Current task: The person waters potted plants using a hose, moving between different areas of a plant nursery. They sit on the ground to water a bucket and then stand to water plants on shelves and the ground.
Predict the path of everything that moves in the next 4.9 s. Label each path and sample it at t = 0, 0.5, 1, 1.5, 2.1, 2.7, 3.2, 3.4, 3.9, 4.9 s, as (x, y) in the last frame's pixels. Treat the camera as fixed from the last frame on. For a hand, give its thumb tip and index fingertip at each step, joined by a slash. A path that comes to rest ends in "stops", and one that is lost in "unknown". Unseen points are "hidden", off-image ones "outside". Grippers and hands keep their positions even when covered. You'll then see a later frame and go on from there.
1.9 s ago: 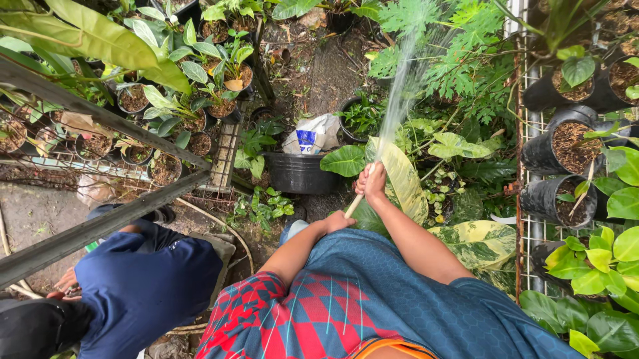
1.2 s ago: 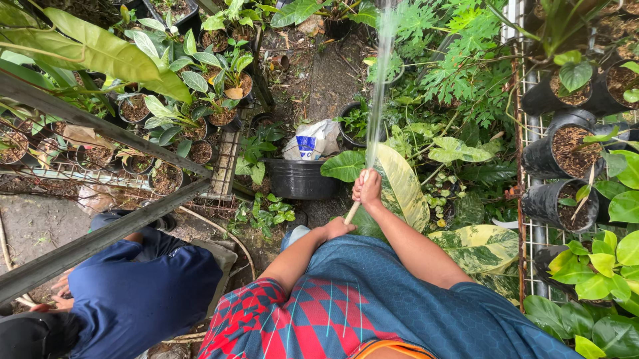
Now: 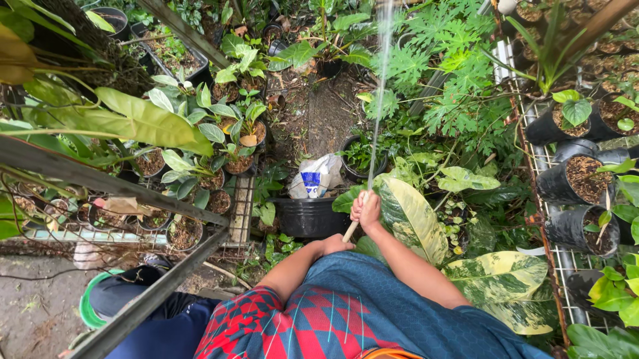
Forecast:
beige garden hose: (355, 223) (350, 225) (351, 223) (347, 220) (350, 226) (352, 226) (348, 225) stops
left hand: (358, 246)/(351, 252) (348, 247)/(337, 252) (344, 247)/(333, 251) (343, 243)/(332, 248) (342, 249)/(331, 251) stops
right hand: (371, 189)/(363, 202) (377, 196)/(364, 206) (379, 196)/(366, 204) (373, 193)/(361, 201) (381, 205)/(366, 213) (383, 204)/(368, 210) (379, 202)/(366, 209) (373, 201)/(359, 210) (372, 204)/(358, 213) (376, 207)/(362, 215)

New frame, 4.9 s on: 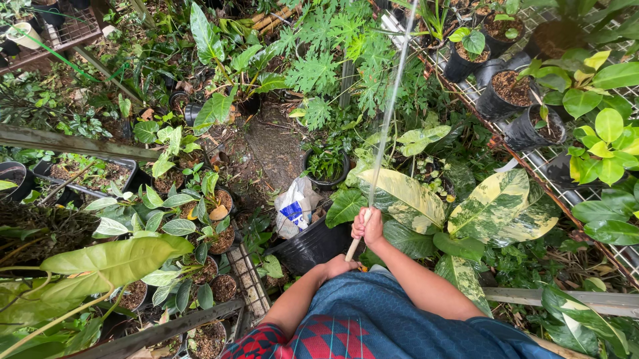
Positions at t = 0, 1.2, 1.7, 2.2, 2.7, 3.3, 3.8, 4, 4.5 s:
beige garden hose: (356, 240) (354, 238) (353, 238) (350, 241) (354, 241) (356, 243) (348, 242) (341, 243) (336, 244)
right hand: (371, 206)/(364, 220) (367, 202)/(360, 216) (361, 203)/(355, 217) (358, 205)/(352, 220) (367, 204)/(360, 218) (369, 206)/(362, 220) (356, 203)/(351, 218) (344, 203)/(340, 218) (330, 205)/(329, 219)

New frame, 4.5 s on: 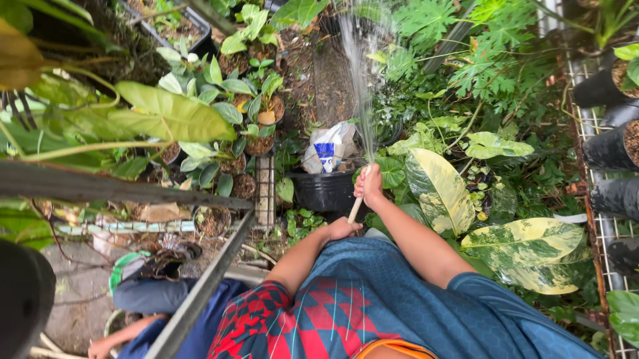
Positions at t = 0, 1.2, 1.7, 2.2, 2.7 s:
beige garden hose: (358, 201) (401, 209) (409, 206) stops
left hand: (365, 225)/(355, 235) (409, 231)/(400, 241) (415, 230)/(407, 239) stops
right hand: (372, 164)/(365, 177) (411, 170)/(406, 184) (420, 169)/(414, 181) (425, 168)/(419, 181) (429, 169)/(422, 182)

